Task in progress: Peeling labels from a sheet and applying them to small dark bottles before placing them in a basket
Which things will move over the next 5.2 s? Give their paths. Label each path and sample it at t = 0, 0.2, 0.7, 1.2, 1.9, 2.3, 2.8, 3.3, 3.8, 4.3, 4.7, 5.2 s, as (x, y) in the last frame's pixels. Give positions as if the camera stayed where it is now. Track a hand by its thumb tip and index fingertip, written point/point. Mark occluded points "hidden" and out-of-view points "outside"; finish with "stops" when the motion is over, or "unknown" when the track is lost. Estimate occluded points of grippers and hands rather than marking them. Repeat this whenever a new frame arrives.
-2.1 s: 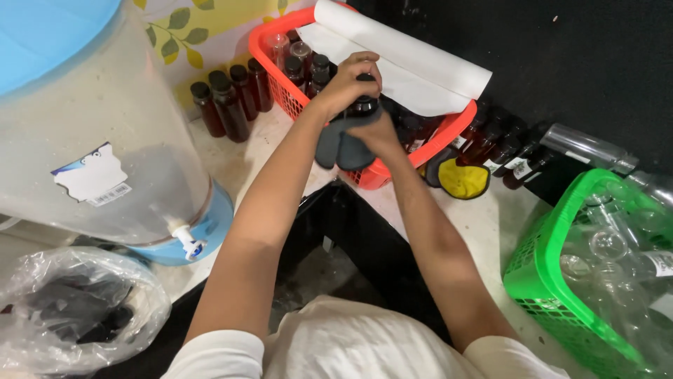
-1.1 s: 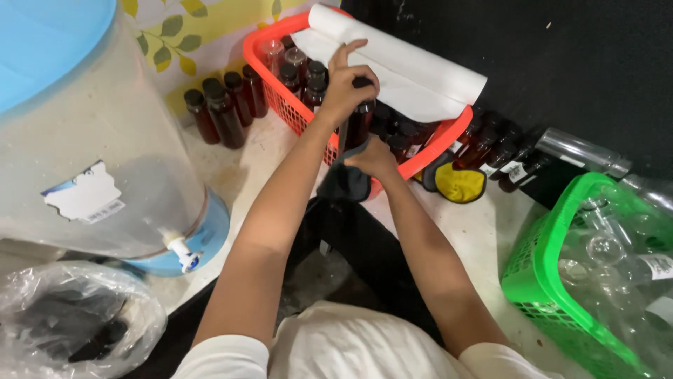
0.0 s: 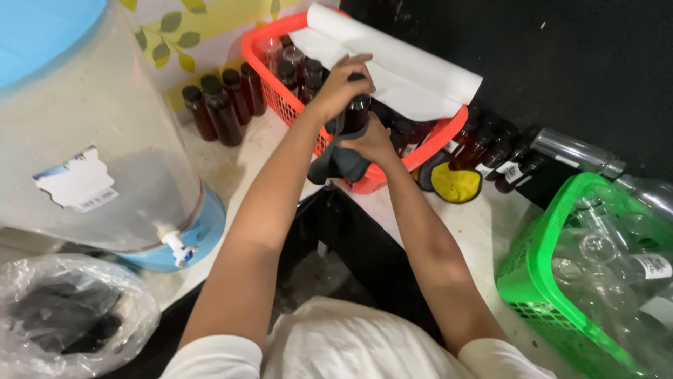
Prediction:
black-capped bottle of dark tea: (355, 113) (359, 105) (355, 121) (354, 118) (357, 113) (355, 130) (358, 115) (355, 130) (359, 125) (358, 112) (356, 127) (359, 117)
dark gray wiping cloth: (340, 160) (347, 144) (339, 160) (344, 153) (345, 148) (345, 174) (344, 149) (345, 177) (349, 168) (342, 144) (346, 174) (345, 154)
left hand: (375, 87)/(371, 90) (382, 83)/(372, 91) (374, 103)/(371, 98) (372, 103)/(367, 102) (372, 102)/(370, 98) (374, 108)/(369, 102) (375, 104)/(373, 100) (374, 105)/(369, 100) (377, 105)/(373, 101) (376, 97)/(372, 97) (376, 105)/(372, 97) (380, 113)/(372, 103)
right hand: (338, 141)/(360, 112) (341, 113)/(352, 79) (340, 143)/(348, 120) (337, 129)/(349, 100) (345, 124)/(345, 89) (344, 159)/(343, 138) (344, 127)/(358, 80) (344, 160)/(348, 131) (347, 147)/(351, 117) (344, 121)/(358, 76) (348, 155)/(347, 139) (334, 131)/(344, 101)

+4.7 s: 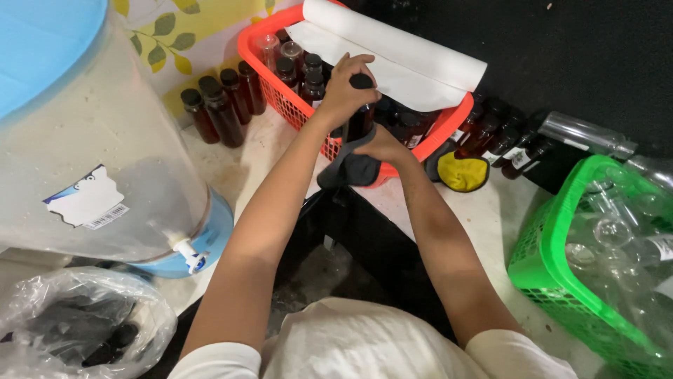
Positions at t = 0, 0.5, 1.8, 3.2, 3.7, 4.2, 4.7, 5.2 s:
dark gray wiping cloth: (350, 167) (352, 145) (353, 169) (347, 145) (348, 145) (339, 158) (374, 187) (378, 173)
left hand: (379, 95)/(375, 88) (383, 104)/(375, 94) (375, 93)/(372, 89) (369, 92)/(362, 87) (369, 89)/(362, 85) (373, 92)/(367, 82) (368, 91)/(365, 83) (369, 90)/(360, 79)
right hand: (351, 148)/(349, 132) (338, 125)/(346, 93) (341, 155)/(365, 123) (339, 131)/(343, 106) (336, 121)/(354, 84) (341, 143)/(342, 115) (364, 177)/(376, 150) (400, 129)/(402, 107)

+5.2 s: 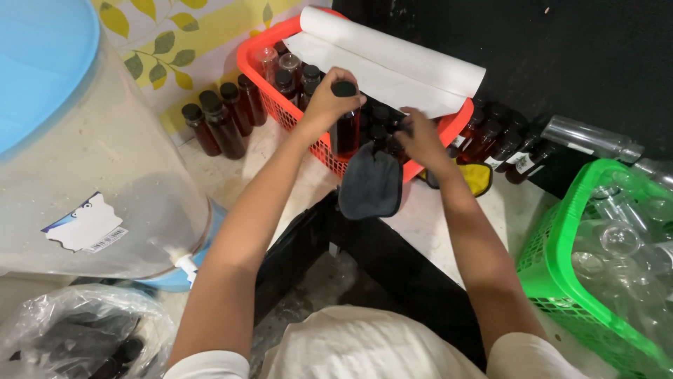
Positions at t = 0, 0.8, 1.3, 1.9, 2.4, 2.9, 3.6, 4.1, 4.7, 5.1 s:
black-capped bottle of dark tea: (345, 124) (284, 166) stops
curled white label sheet: (387, 63) (387, 63) (387, 56) (349, 86) (356, 90) (342, 86) (345, 101) stops
left hand: (365, 97)/(355, 86) (297, 143)/(285, 135) (296, 155)/(280, 147) (348, 133)/(330, 125) (339, 139)/(329, 124) (314, 123)/(319, 122) (330, 165)/(315, 145) (330, 165)/(311, 148) (325, 167)/(312, 148) (325, 170)/(314, 152)
right hand: (399, 134)/(400, 112) (431, 131)/(432, 102) (441, 112)/(437, 111) (358, 160)/(354, 155) (428, 105)/(408, 92) (386, 132)/(381, 126) (364, 123)/(348, 92) (361, 129)/(343, 99) (363, 127)/(343, 100) (358, 134)/(342, 102)

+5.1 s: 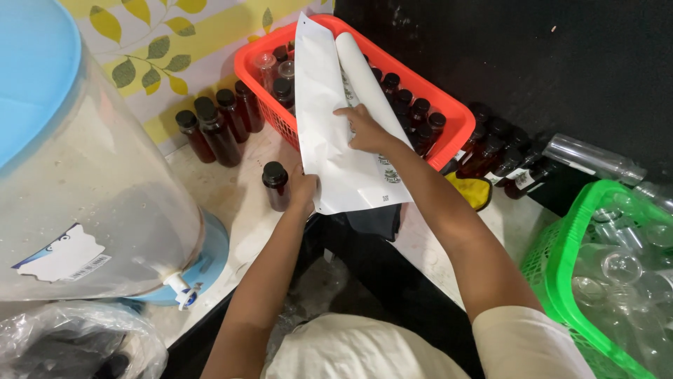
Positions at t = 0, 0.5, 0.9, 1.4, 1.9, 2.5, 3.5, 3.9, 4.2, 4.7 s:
black-capped bottle of dark tea: (278, 187) (278, 187) (278, 187) (278, 187) (278, 187) (278, 187) (277, 177) (292, 174) (320, 172) (323, 174)
curled white label sheet: (343, 116) (342, 116) (343, 116) (355, 117) (392, 86) (399, 82) stops
white label with green tea logo: hidden hidden hidden hidden (403, 79) (390, 115) (374, 129) (372, 153) (339, 166) (328, 173)
left hand: (317, 183)/(308, 164) (317, 183)/(309, 163) (318, 183)/(310, 164) (325, 161)/(318, 149) (398, 145)/(399, 135) (382, 102)/(381, 109) (294, 185)/(243, 158) (299, 168)/(285, 159) (304, 155)/(318, 149) (301, 157)/(313, 148)
right hand: (352, 147)/(337, 113) (352, 147)/(340, 107) (352, 149)/(343, 110) (370, 129)/(351, 96) (421, 72)/(400, 32) (400, 109)/(395, 48) (375, 123)/(375, 127) (372, 144)/(370, 148) (338, 156)/(344, 160) (323, 163)/(333, 173)

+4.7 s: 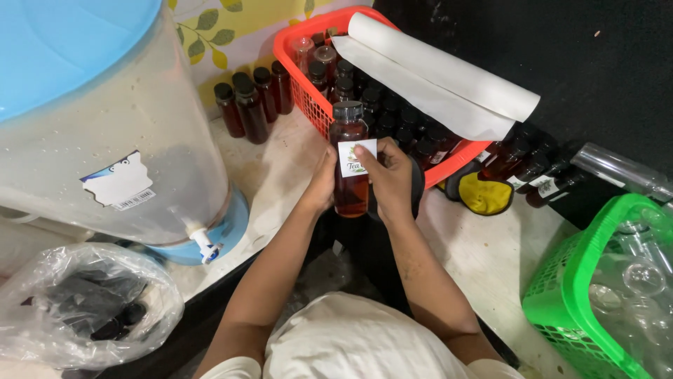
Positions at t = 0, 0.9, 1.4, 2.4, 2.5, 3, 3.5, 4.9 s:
black-capped bottle of dark tea: (350, 160) (348, 156) (346, 153) (344, 153) (342, 154) (344, 154) (360, 132) (354, 155)
white label with green tea logo: (357, 157) (356, 156) (353, 154) (348, 152) (345, 153) (347, 150) (359, 138) (357, 155)
left hand: (332, 140)/(343, 135) (335, 137)/(341, 124) (332, 134)/(340, 121) (323, 133)/(338, 126) (320, 133)/(341, 127) (321, 127)/(356, 130) (353, 126)/(333, 91) (358, 158)/(382, 122)
right hand: (354, 146)/(362, 158) (352, 145)/(364, 161) (348, 145)/(364, 161) (343, 158)/(362, 128) (340, 161)/(358, 127) (344, 168)/(377, 124) (336, 173)/(398, 129) (339, 199)/(410, 139)

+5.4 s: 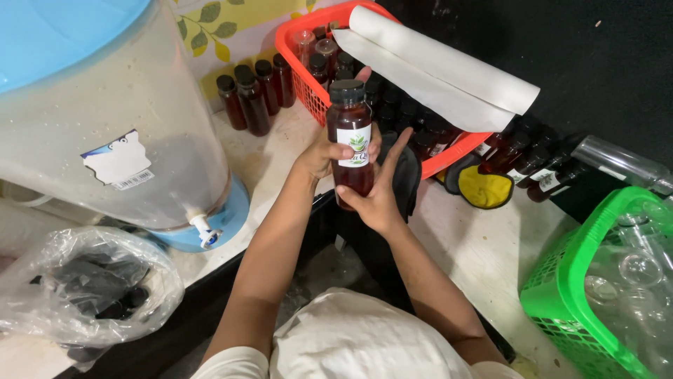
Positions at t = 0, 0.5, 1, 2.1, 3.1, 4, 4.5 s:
black-capped bottle of dark tea: (351, 144) (354, 142) (338, 129) (365, 112) (367, 114) (380, 116) (391, 116)
dark gray wiping cloth: (405, 177) (405, 177) (385, 176) (358, 189) (383, 182) (374, 171) (373, 176)
white label with green tea logo: (354, 146) (355, 143) (341, 132) (372, 120) (371, 118) (385, 122) (391, 120)
left hand: (362, 159)/(380, 117) (355, 128)/(358, 77) (354, 117)/(344, 91) (375, 94)/(361, 80) (369, 90)/(363, 82) (393, 99)/(381, 81) (402, 89)/(402, 68)
right hand: (338, 185)/(413, 131) (339, 178)/(401, 129) (390, 154)/(416, 158) (407, 142)/(406, 98) (399, 158)/(417, 95) (370, 166)/(402, 126) (368, 163)/(381, 146)

